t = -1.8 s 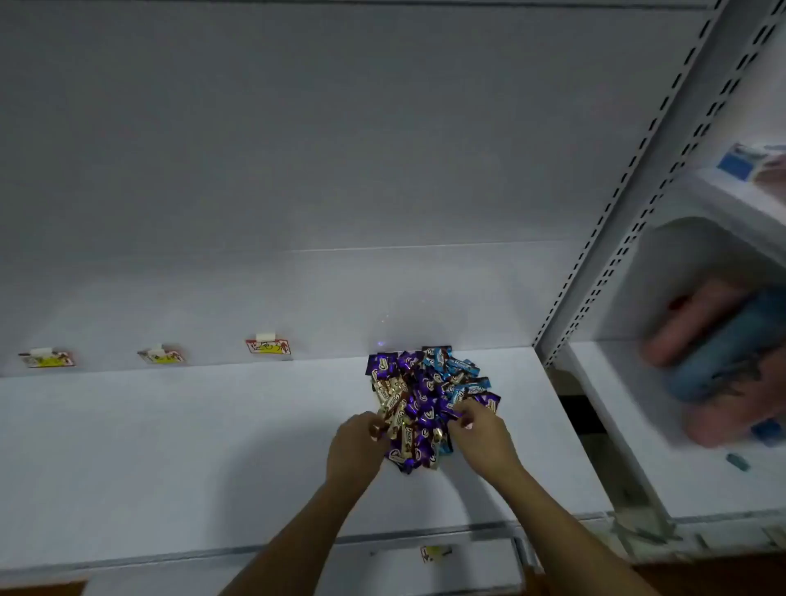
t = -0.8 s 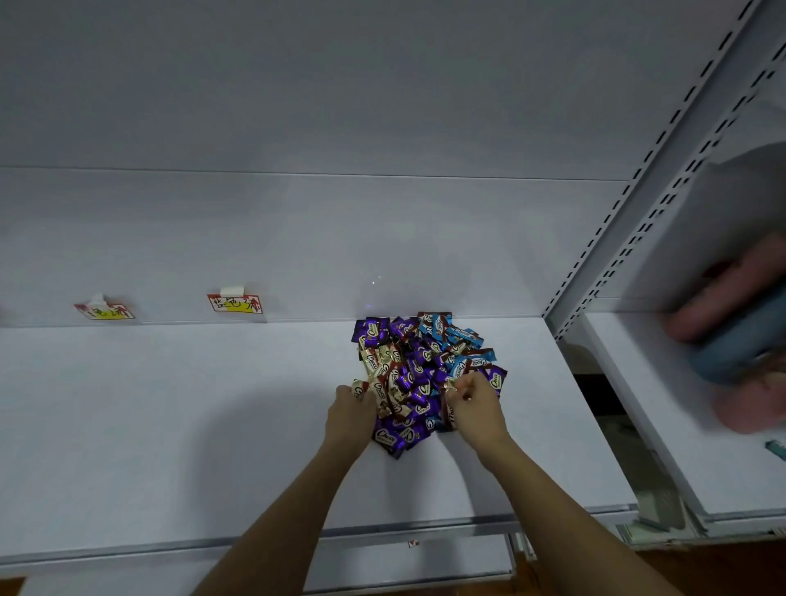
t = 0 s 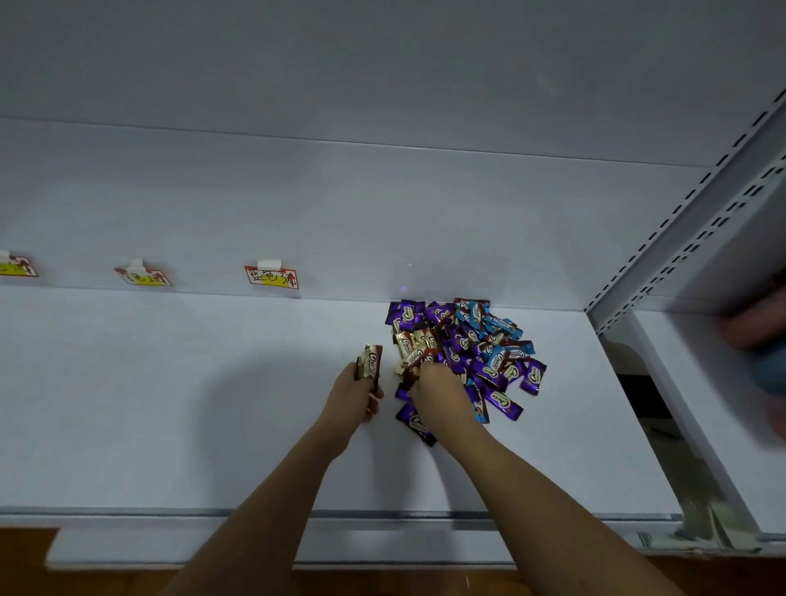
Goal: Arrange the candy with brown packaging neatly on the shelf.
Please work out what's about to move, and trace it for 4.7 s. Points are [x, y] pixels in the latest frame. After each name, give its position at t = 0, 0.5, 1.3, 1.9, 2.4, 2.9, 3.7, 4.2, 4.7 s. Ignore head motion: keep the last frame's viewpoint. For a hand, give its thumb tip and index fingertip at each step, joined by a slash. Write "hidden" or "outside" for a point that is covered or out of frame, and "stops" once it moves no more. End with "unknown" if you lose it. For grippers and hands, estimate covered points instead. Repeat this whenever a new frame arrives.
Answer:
brown and gold candy packets: [370, 365] [338, 340] outside outside outside outside outside stops
brown and gold candy packets: [414, 360] [425, 347] [74, 332] outside outside outside outside stops
left hand: [368, 380]/[376, 377] [352, 325]/[367, 364] outside outside outside outside outside unknown
right hand: [422, 380]/[424, 379] [440, 334]/[426, 357] [89, 332]/[63, 316] outside outside outside outside unknown

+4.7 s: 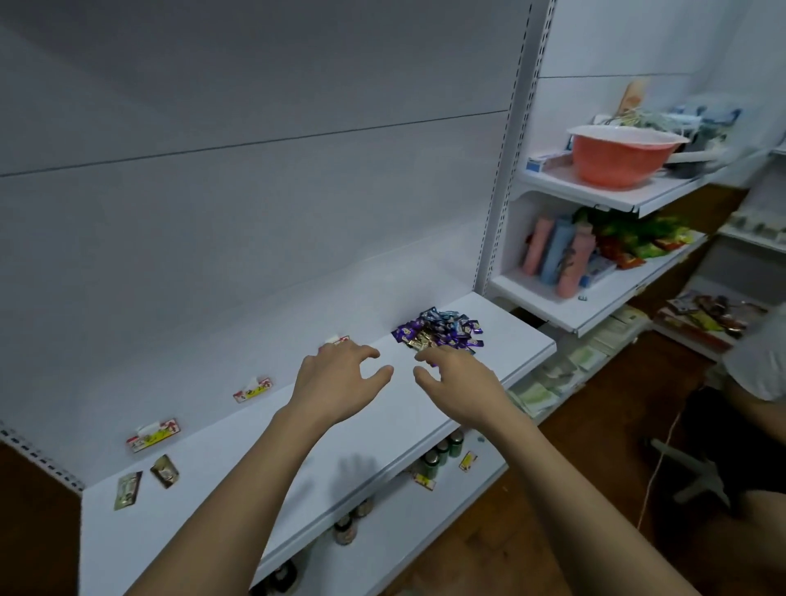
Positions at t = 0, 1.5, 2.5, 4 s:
brown and gold candy packets: hidden [412, 357] [407, 348] [412, 326]
brown and gold candy packets: hidden hidden [423, 343] [436, 307]
left hand: [390, 363]/[380, 351] [426, 352]/[417, 347] [420, 344]/[414, 345] [422, 314]/[420, 310]
right hand: [417, 363]/[416, 353] [434, 330]/[422, 325] [433, 334]/[427, 333] [445, 303]/[445, 298]

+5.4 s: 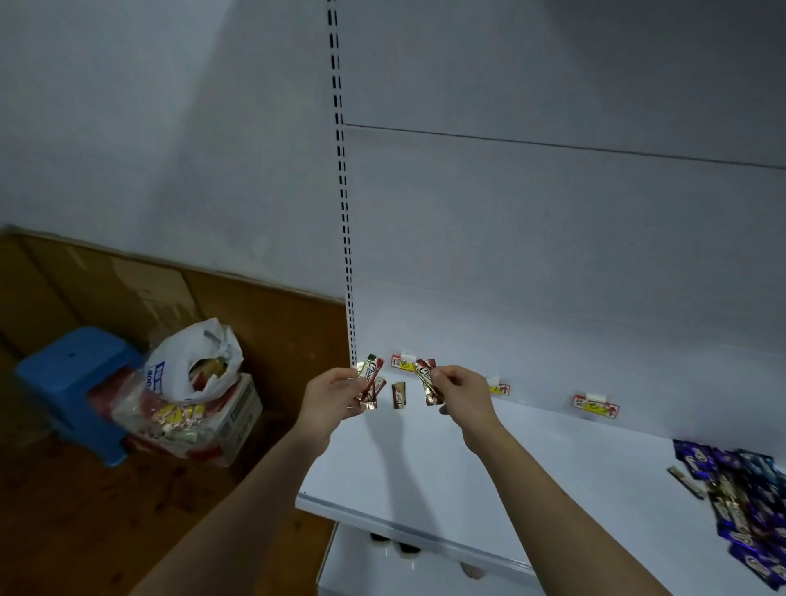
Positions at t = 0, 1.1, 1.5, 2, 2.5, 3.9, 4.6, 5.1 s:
brown and gold candy packets: [430, 381] [393, 396] [392, 394] [389, 391] [389, 391] hidden hidden hidden
brown and gold candy packets: [686, 482] [686, 482] [686, 482] [686, 482] [686, 482] [686, 482] [685, 482] [688, 501]
left hand: [365, 383]/[362, 379] [375, 381]/[376, 377] [365, 363]/[371, 361] [497, 448]/[496, 428] outside [728, 527]/[735, 514] [686, 505]/[698, 494] [693, 505]/[693, 491]
right hand: [436, 373]/[429, 379] [398, 385]/[402, 386] [391, 369]/[406, 371] [535, 474]/[553, 461] outside [780, 547]/[770, 537] [747, 529]/[740, 542] [739, 528]/[730, 534]

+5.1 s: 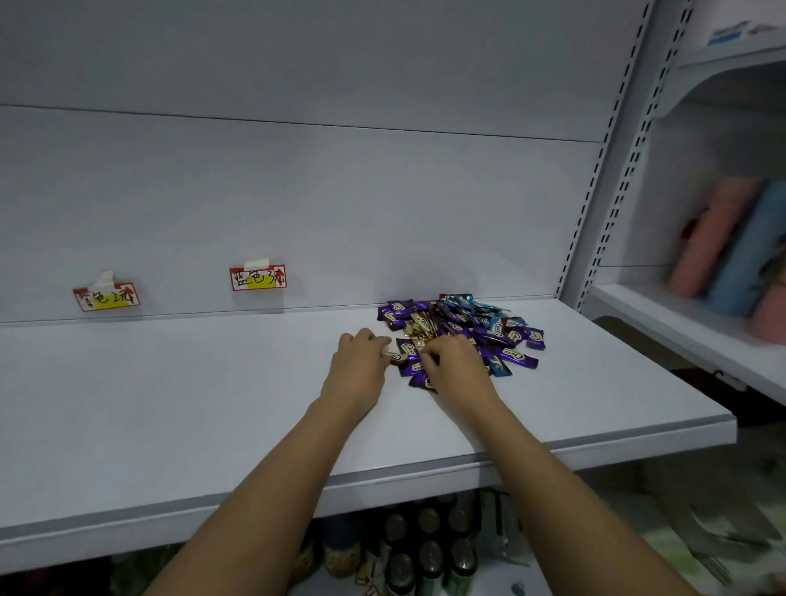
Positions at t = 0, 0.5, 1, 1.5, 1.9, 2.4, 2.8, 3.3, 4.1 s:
brown and gold candy packets: [394, 358] [379, 335] [382, 283] [401, 299] [399, 293] [396, 293] [390, 284] [400, 286] [414, 271]
brown and gold candy packets: hidden [430, 326] [452, 283] [442, 290] [460, 297] [448, 304] [435, 303] [450, 273] [447, 265]
left hand: [382, 347]/[387, 336] [381, 331]/[382, 325] [380, 282]/[390, 278] [426, 320]/[420, 321] [389, 287]/[389, 286] [388, 284]/[392, 282] [380, 272]/[393, 264] [407, 301]/[407, 299] [420, 279]/[420, 286]
right hand: [429, 350]/[427, 365] [430, 349]/[422, 347] [442, 272]/[436, 276] [435, 294]/[420, 292] [459, 303]/[439, 303] [441, 317]/[431, 314] [422, 324]/[409, 320] [432, 282]/[427, 279] [421, 272]/[421, 264]

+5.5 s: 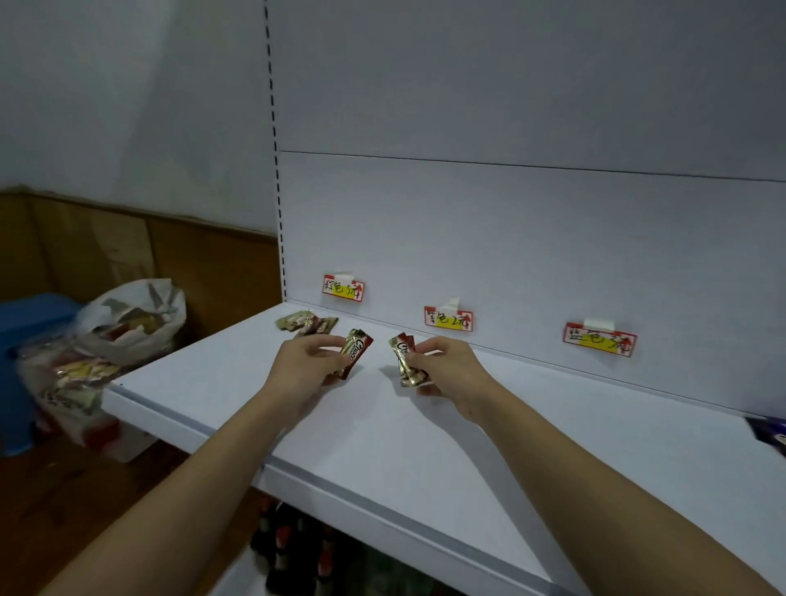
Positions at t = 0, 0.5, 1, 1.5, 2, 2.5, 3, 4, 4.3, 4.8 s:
brown and gold candy packets: [352, 351] [294, 321] [300, 324] [307, 326] stops
brown and gold candy packets: [407, 360] [326, 325] [330, 327] stops
brown and gold candy packets: hidden hidden hidden hidden hidden outside outside outside [753, 408] outside
left hand: [347, 362]/[349, 345] [281, 330]/[281, 320] [343, 311]/[340, 309] [616, 383]/[588, 370] outside outside [760, 423]/[774, 430] outside [768, 409]/[758, 406] outside
right hand: [406, 359]/[411, 357] [335, 331]/[335, 325] [369, 321]/[366, 325] [640, 379]/[623, 381] outside outside outside outside outside outside

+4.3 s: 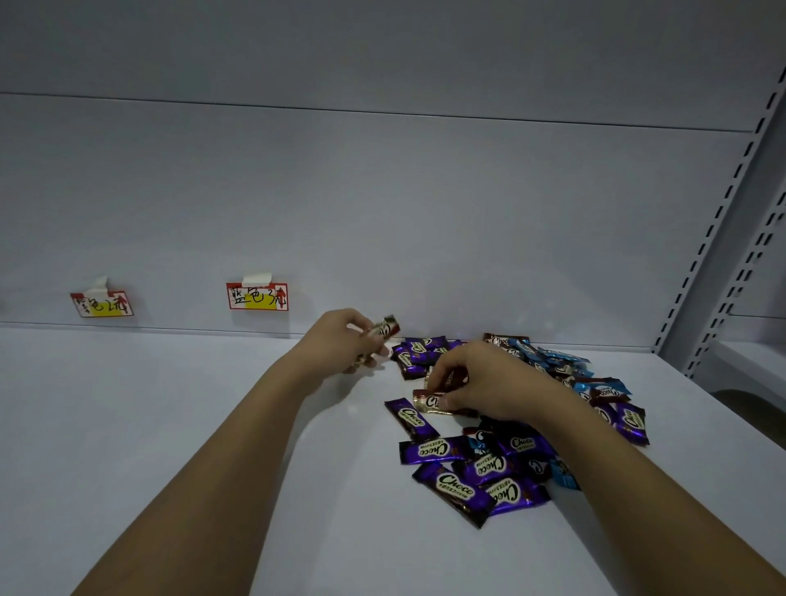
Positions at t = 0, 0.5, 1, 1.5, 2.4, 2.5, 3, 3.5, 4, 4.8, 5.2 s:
brown and gold candy packets: [377, 337] [394, 314] [329, 340] outside outside outside outside outside hidden hidden hidden
brown and gold candy packets: [432, 401] [434, 397] [400, 349] outside outside outside outside outside hidden hidden hidden
brown and gold candy packet: hidden hidden [442, 392] [442, 392] hidden hidden hidden hidden [449, 377] [444, 373] [434, 359]
left hand: [381, 335]/[378, 335] [390, 319]/[400, 310] [325, 351]/[335, 331] outside outside outside outside [247, 364]/[246, 352] [454, 377]/[438, 379] [448, 381]/[431, 367] [420, 363]/[422, 364]
right hand: [434, 401]/[423, 388] [432, 393]/[424, 384] [401, 330]/[396, 328] [97, 404]/[80, 383] outside outside outside [259, 358]/[269, 366] [484, 319]/[471, 320] [535, 327]/[519, 326] [523, 363]/[507, 368]

